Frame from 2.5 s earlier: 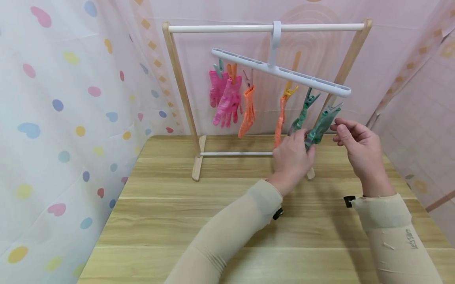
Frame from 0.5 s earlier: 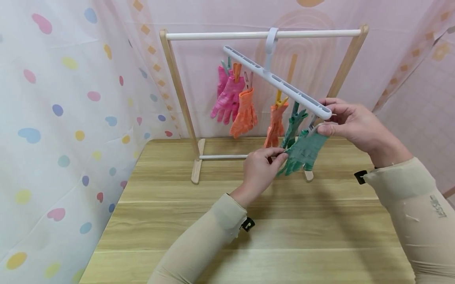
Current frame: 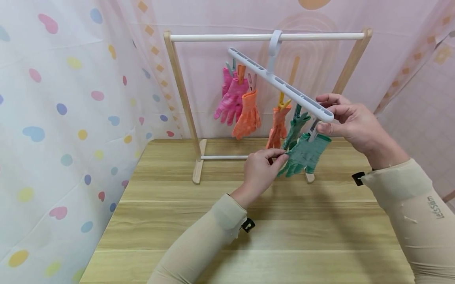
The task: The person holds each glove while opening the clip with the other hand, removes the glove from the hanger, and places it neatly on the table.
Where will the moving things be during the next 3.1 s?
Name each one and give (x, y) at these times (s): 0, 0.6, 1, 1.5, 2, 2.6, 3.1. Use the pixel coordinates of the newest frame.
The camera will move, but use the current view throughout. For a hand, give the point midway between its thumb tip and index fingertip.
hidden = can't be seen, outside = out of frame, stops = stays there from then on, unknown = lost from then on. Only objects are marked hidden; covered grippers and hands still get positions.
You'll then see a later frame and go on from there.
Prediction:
green glove: (306, 154) (304, 155) (308, 156) (307, 157) (296, 162) (271, 169) (249, 169)
left hand: (276, 154) (275, 156) (282, 155) (289, 154) (280, 157) (257, 162) (235, 162)

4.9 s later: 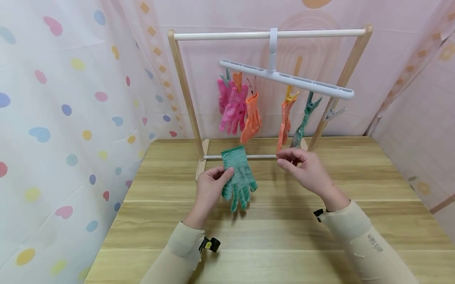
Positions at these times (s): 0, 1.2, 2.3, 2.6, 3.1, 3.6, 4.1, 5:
green glove: (239, 176) (189, 181) (168, 173) (171, 167) (167, 154) (165, 145) (164, 144) (153, 138)
left hand: (222, 169) (179, 169) (160, 164) (172, 166) (170, 166) (168, 155) (168, 154) (186, 144)
right hand: (266, 159) (230, 180) (215, 187) (216, 184) (212, 183) (215, 183) (217, 182) (258, 164)

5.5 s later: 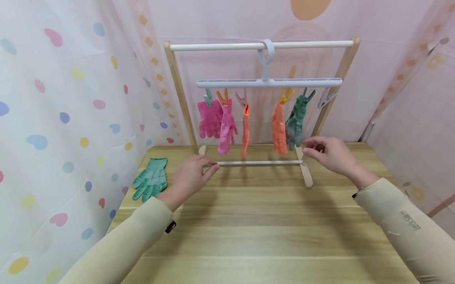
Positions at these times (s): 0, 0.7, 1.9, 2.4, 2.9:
green glove: (296, 125) (296, 125) (296, 125) (295, 126) (288, 138)
left hand: (208, 166) (224, 158) (271, 147) (264, 143) (265, 129)
right hand: (291, 149) (295, 138) (290, 133) (284, 136) (273, 148)

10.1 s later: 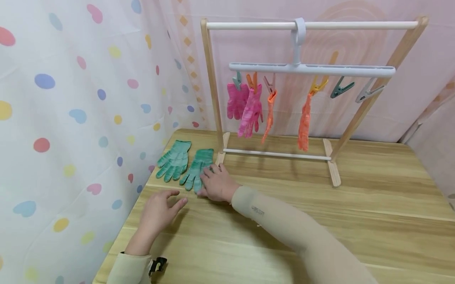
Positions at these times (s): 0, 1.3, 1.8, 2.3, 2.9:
left hand: (174, 194) (196, 188) (247, 172) (280, 138) (300, 90)
right hand: (188, 183) (291, 170) (303, 141) (303, 129) (295, 125)

